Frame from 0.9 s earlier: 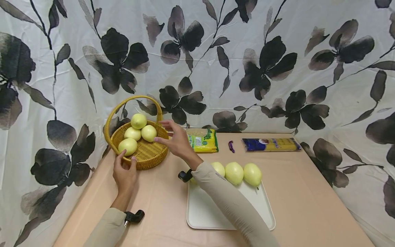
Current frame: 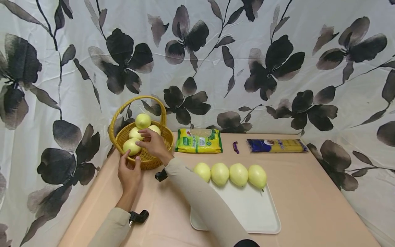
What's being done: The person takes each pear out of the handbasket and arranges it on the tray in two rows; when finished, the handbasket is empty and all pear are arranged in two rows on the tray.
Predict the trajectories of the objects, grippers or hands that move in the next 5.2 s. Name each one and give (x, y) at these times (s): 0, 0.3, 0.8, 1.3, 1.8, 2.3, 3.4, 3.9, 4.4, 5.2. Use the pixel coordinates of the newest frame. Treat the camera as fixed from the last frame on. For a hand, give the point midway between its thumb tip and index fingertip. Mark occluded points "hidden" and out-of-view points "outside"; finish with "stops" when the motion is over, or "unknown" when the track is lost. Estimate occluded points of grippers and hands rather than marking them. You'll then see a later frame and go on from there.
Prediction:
pale yellow-green pear: (132, 147) (132, 147) (133, 148) (136, 150) (137, 150) (137, 149) (138, 148) (141, 140) (148, 137) (173, 151)
right hand: (135, 138) (131, 139) (133, 139) (131, 142) (131, 148) (132, 149) (135, 146) (138, 139) (146, 136) (172, 151)

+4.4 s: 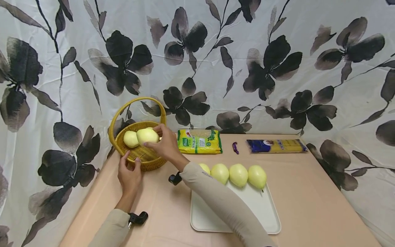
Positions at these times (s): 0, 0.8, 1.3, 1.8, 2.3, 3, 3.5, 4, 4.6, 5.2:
pale yellow-green pear: (147, 137) (172, 151) (191, 168) (202, 187) (206, 199) (206, 203) (205, 200) (198, 203) (199, 197) (198, 198)
right hand: (146, 137) (172, 151) (191, 168) (202, 187) (206, 198) (204, 201) (205, 194) (199, 196) stops

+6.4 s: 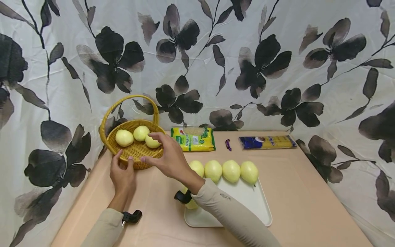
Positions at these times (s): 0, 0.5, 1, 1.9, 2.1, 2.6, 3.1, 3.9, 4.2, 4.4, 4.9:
pale yellow-green pear: (153, 141) (153, 141) (153, 140) (151, 144) (150, 146) (147, 143) (147, 141) (159, 146) (170, 150) (178, 154) (197, 167)
right hand: (142, 147) (135, 135) (144, 135) (146, 142) (146, 144) (142, 141) (142, 140) (156, 145) (167, 149) (175, 154) (195, 168)

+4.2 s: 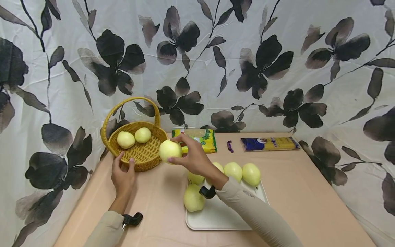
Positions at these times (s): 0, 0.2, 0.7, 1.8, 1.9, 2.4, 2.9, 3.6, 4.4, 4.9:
pale yellow-green pear: (170, 152) (178, 156) (198, 169) (215, 194) stops
right hand: (168, 151) (176, 156) (196, 170) (213, 194) (213, 194) (213, 193) (207, 177) (176, 150) (146, 133) (139, 131)

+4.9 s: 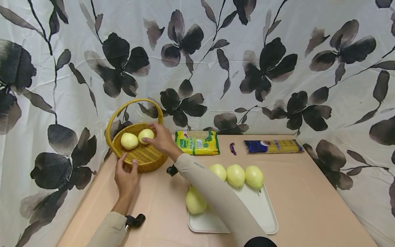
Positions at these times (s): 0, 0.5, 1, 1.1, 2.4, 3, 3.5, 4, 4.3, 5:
pale yellow-green pear: (146, 137) (146, 137) (145, 138) (145, 138) (145, 139) (143, 145) (143, 148) (142, 143) (145, 137) (161, 140)
right hand: (143, 132) (142, 135) (140, 136) (140, 136) (141, 137) (139, 142) (139, 146) (137, 142) (139, 135) (156, 138)

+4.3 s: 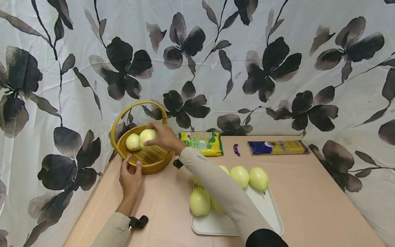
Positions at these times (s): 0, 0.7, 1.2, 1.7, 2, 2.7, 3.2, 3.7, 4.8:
pale yellow-green pear: (148, 139) (163, 141) (187, 148) (213, 157) (224, 163) (239, 186) (239, 195) (240, 198) (237, 200)
right hand: (142, 137) (159, 139) (186, 146) (212, 154) (225, 162) (239, 186) (238, 196) (238, 198) (226, 174)

